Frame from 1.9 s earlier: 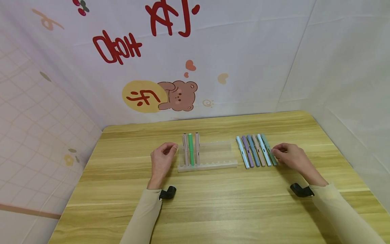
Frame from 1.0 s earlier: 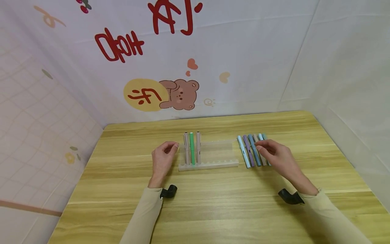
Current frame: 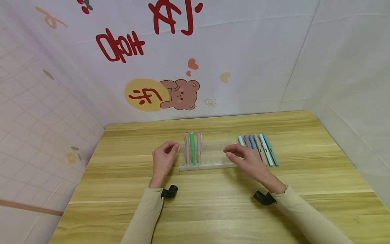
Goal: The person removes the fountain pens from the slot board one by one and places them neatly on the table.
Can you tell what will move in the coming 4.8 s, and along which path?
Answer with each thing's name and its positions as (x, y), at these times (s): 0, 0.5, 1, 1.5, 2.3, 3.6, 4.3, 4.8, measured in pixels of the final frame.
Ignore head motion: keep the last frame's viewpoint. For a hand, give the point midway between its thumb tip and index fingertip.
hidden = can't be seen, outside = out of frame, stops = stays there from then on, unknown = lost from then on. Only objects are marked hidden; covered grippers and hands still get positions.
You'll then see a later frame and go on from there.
beige fountain pen: (199, 148) (199, 148) (199, 148) (199, 148) (200, 147) (227, 139) (252, 136) (264, 136)
right hand: (226, 153) (214, 156) (206, 156) (200, 155) (198, 155) (227, 144) (253, 140) (265, 139)

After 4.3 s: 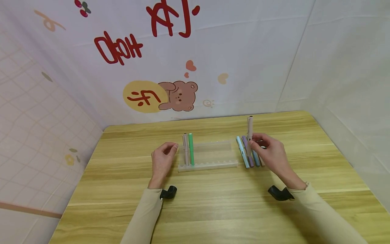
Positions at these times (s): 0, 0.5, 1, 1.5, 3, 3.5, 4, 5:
beige fountain pen: (250, 136) (261, 136) (271, 137) (277, 136) (276, 147) stops
right hand: (251, 140) (263, 140) (273, 139) (280, 139) (278, 149) (278, 149) (278, 150) (280, 143)

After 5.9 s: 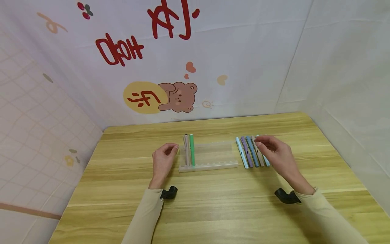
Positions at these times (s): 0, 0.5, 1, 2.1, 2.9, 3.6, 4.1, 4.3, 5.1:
bright green fountain pen: (192, 150) (192, 150) (192, 150) (192, 150) (192, 149) (193, 149) (195, 146) (196, 146) (206, 139)
right hand: (258, 142) (239, 146) (222, 150) (199, 152) (191, 156) (192, 156) (193, 152) (193, 150) (204, 144)

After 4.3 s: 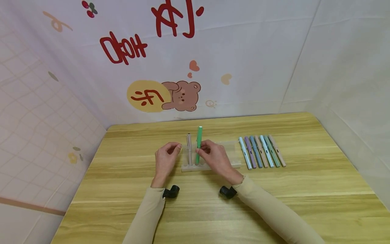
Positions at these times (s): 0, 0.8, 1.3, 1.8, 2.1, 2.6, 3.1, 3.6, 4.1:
bright green fountain pen: (199, 145) (209, 138) (219, 136) (229, 136) (236, 136) (247, 135) (257, 134) (266, 133) (276, 135)
right hand: (196, 149) (207, 143) (218, 141) (228, 139) (236, 139) (247, 138) (257, 136) (268, 136) (278, 137)

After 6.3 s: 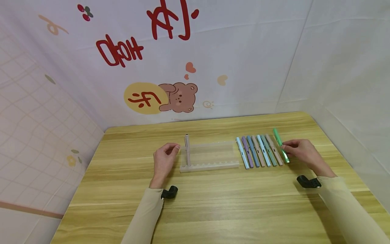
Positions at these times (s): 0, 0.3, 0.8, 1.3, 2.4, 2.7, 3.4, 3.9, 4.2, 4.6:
bright green fountain pen: (281, 146) (281, 149) (281, 150) (280, 149) (273, 150) stops
right hand: (284, 146) (283, 148) (282, 149) (282, 150) (285, 146) (282, 142) (259, 146) (239, 154) (226, 156) (210, 158)

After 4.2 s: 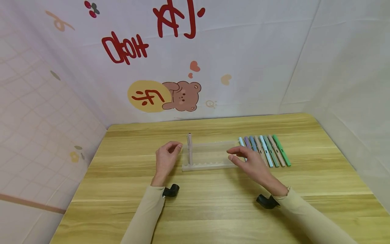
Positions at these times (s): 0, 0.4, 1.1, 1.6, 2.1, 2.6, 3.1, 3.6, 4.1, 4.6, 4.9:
beige fountain pen: (190, 148) (190, 148) (190, 148) (190, 148) (190, 149) (190, 149) (192, 147) (193, 144) (201, 140) (209, 140) (216, 138)
right hand: (229, 156) (212, 157) (196, 157) (192, 154) (190, 156) (190, 155) (191, 152) (193, 148) (200, 145) (208, 146) (215, 143)

